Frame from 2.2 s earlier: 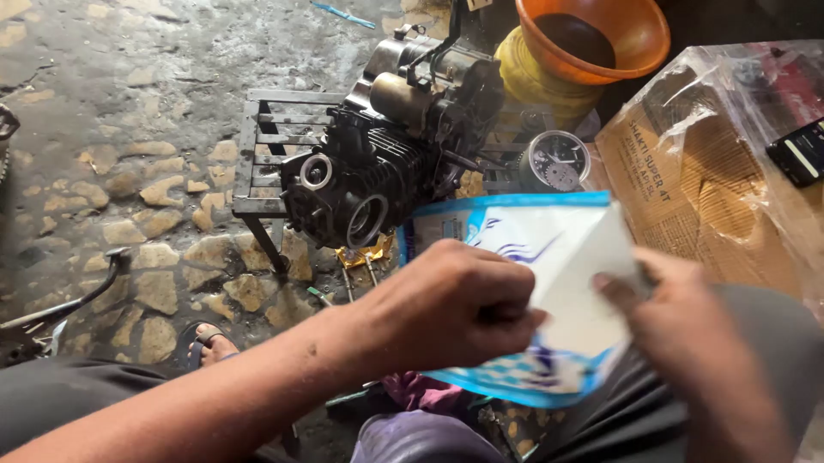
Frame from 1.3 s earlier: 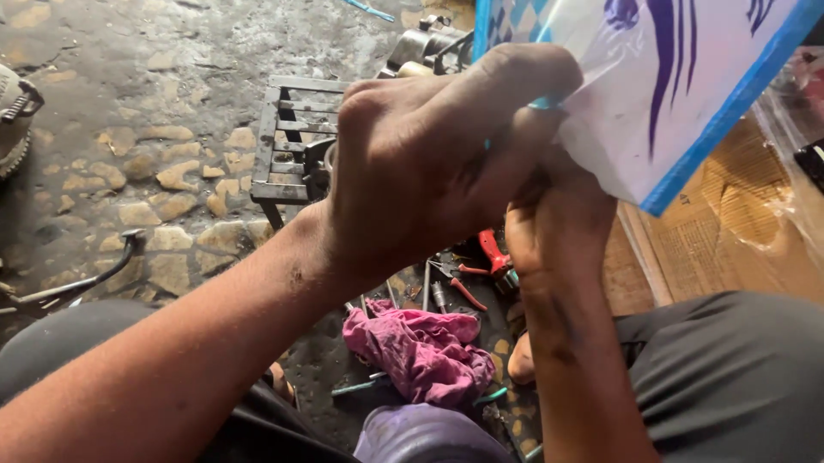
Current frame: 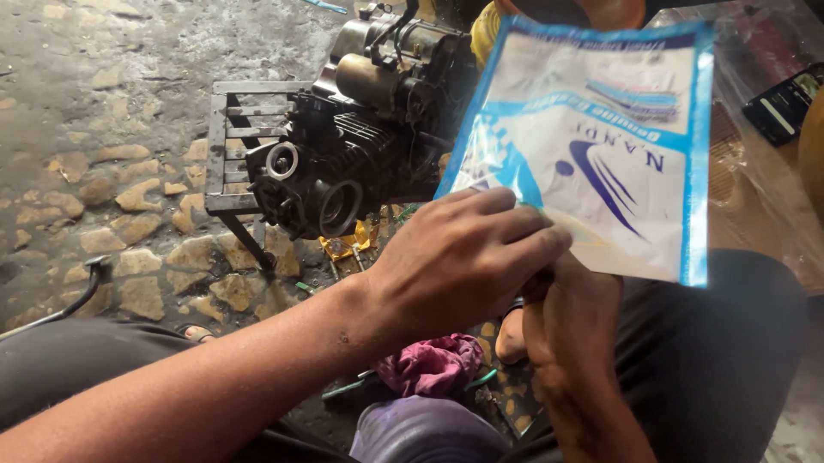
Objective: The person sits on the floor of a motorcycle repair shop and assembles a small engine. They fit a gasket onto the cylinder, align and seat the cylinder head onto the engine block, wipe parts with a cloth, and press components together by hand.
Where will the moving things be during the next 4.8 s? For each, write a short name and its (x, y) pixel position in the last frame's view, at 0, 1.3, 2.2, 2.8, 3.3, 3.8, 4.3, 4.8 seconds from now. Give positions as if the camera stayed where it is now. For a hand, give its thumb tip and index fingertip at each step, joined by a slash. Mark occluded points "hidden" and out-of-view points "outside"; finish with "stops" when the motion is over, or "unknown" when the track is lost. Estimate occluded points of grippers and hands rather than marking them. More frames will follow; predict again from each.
blue and white plastic gasket packet: (586, 148) (374, 302) stops
green and tan gasket: hidden (304, 234) (285, 193) (274, 195) (276, 199) (277, 196) (279, 196) (267, 200)
left hand: (530, 269)/(549, 251) (303, 206)/(309, 191) (267, 187)/(257, 170) (264, 185)/(248, 167) (263, 187)/(250, 166) (265, 186)/(252, 166) (267, 186)/(253, 166) (256, 187)/(245, 169)
right hand: (546, 243)/(538, 242) (328, 217)/(331, 225) (297, 197)/(283, 156) (291, 208)/(269, 171) (283, 205)/(274, 191) (286, 200)/(278, 188) (293, 203)/(282, 185) (291, 191)/(290, 182)

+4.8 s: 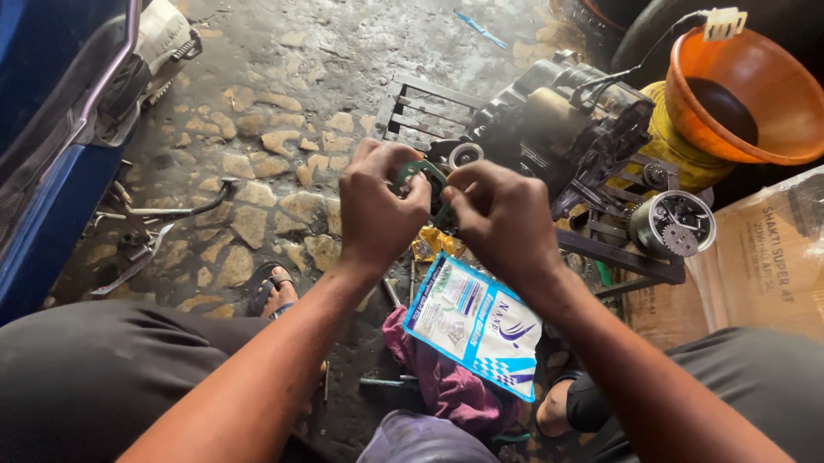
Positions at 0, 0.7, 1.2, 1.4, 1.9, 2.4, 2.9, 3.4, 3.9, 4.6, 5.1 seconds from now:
green and tan gasket: (422, 190) (434, 200) (437, 198) (439, 199) (436, 193) (439, 192) (435, 191) (441, 198) (440, 191) (434, 200) (446, 206)
left hand: (418, 174)/(416, 155) (421, 184)/(416, 165) (422, 198)/(417, 185) (422, 198)/(420, 185) (425, 201)/(422, 189) (426, 199)/(422, 188) (448, 230)/(442, 207) (423, 195)/(414, 179) (432, 171)/(430, 155) (382, 143)/(402, 155) (434, 185)/(432, 165)
right hand: (450, 192)/(451, 182) (454, 175)/(442, 169) (447, 158)/(439, 164) (451, 167)/(446, 165) (455, 172)/(439, 163) (458, 182)/(452, 191) (462, 184)/(449, 185) (474, 182)/(464, 174) (455, 188)/(457, 179) (456, 185)/(458, 170) (450, 178)/(445, 178)

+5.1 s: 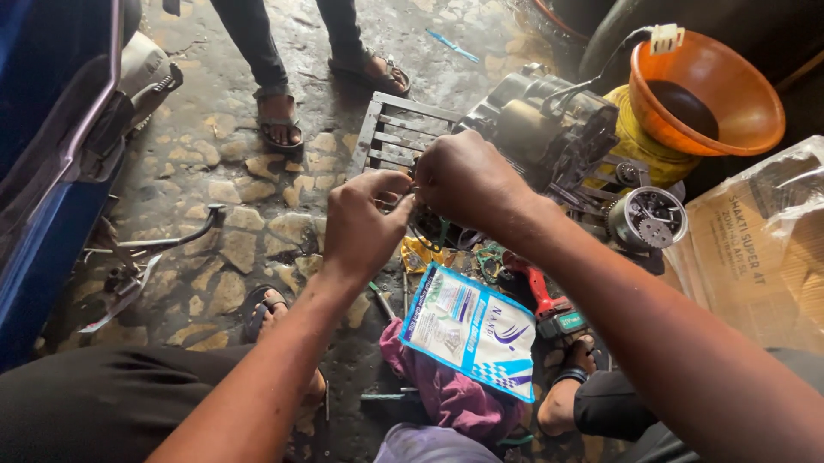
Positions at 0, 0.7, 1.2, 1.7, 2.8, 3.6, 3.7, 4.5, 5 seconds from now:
left hand: (411, 197)/(407, 178) (413, 191)/(411, 173) (412, 193)/(410, 174) (403, 211)/(396, 205) (406, 217)/(400, 209) (408, 219)/(399, 217) (403, 218)/(400, 217) (428, 248)/(423, 226) (431, 244)/(427, 227)
right hand: (425, 189)/(421, 190) (436, 188)/(422, 178) (440, 196)/(428, 198) (443, 202)/(437, 209) (440, 212)/(434, 210) (438, 208)/(433, 205) (438, 208)/(433, 204) (439, 209)/(430, 208) (442, 207)/(433, 200)

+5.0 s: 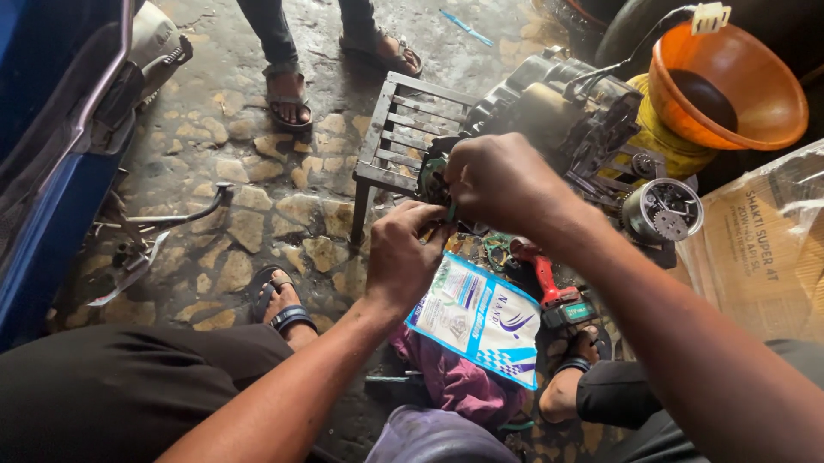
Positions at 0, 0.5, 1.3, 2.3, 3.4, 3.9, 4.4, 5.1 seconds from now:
left hand: (448, 226)/(445, 210) (447, 224)/(442, 209) (452, 209)/(443, 191) (448, 203)/(445, 192) (451, 211)/(449, 192) (420, 194)/(411, 172) (429, 182)/(429, 163) (429, 189)/(418, 179)
right hand: (462, 189)/(452, 182) (471, 186)/(464, 183) (465, 188)/(461, 186) (464, 188)/(475, 137) (467, 202)/(462, 172) (468, 205)/(458, 173) (468, 201)/(464, 174) (474, 207)/(465, 177)

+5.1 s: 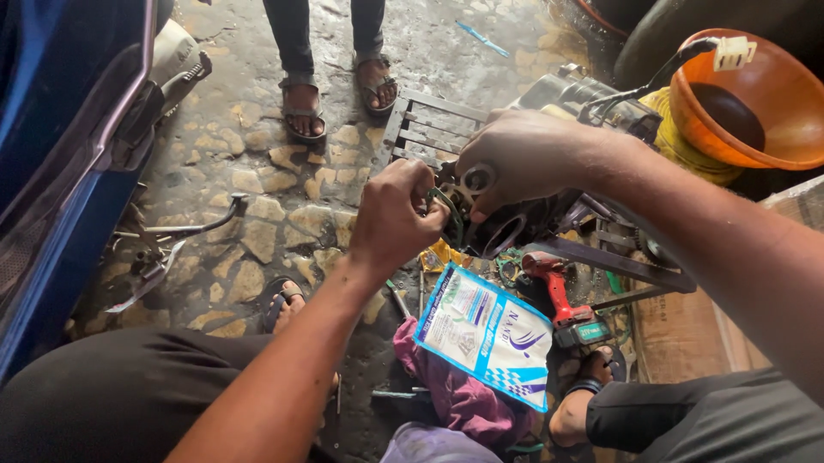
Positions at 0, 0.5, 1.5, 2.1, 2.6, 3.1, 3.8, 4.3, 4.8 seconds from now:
green and tan gasket: (444, 215) (449, 205) (449, 203) (448, 206) (449, 196) (448, 202) (442, 209) (450, 206) (450, 208)
left hand: (436, 201)/(425, 191) (460, 224)/(457, 211) (462, 221)/(463, 202) (453, 213)/(444, 178) (443, 211)/(432, 203) (441, 211)/(431, 201) (430, 195)/(436, 219) (436, 211)/(431, 214) (437, 211)/(432, 214)
right hand: (481, 221)/(472, 190) (477, 220)/(475, 187) (478, 216)/(474, 185) (479, 211)/(467, 179) (458, 199)/(455, 175) (451, 191)/(447, 168) (464, 193)/(450, 188) (467, 174)/(464, 165) (470, 175)/(464, 179)

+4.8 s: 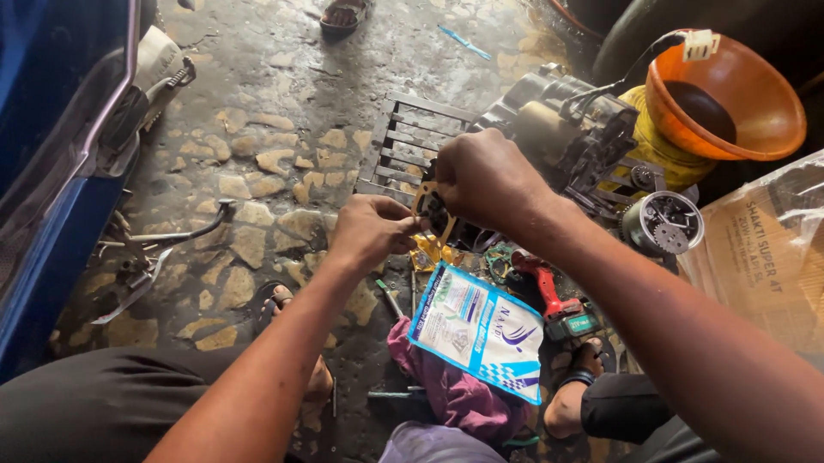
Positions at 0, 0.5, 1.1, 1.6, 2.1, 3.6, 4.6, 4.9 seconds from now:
green and tan gasket: (434, 213) (431, 213) (431, 212) (433, 209) (432, 207) (436, 202) stops
left hand: (422, 218)/(417, 221) (417, 219)/(414, 218) (424, 221)/(408, 220) (443, 243)/(442, 230) (441, 236)/(442, 235) (451, 216)/(448, 201) stops
right hand: (452, 181)/(446, 185) (448, 184)/(441, 186) (446, 194)/(441, 185) (453, 190)/(442, 191) (453, 198)/(445, 197) (462, 202)/(469, 186) (466, 215)/(447, 158) (469, 210)/(456, 172)

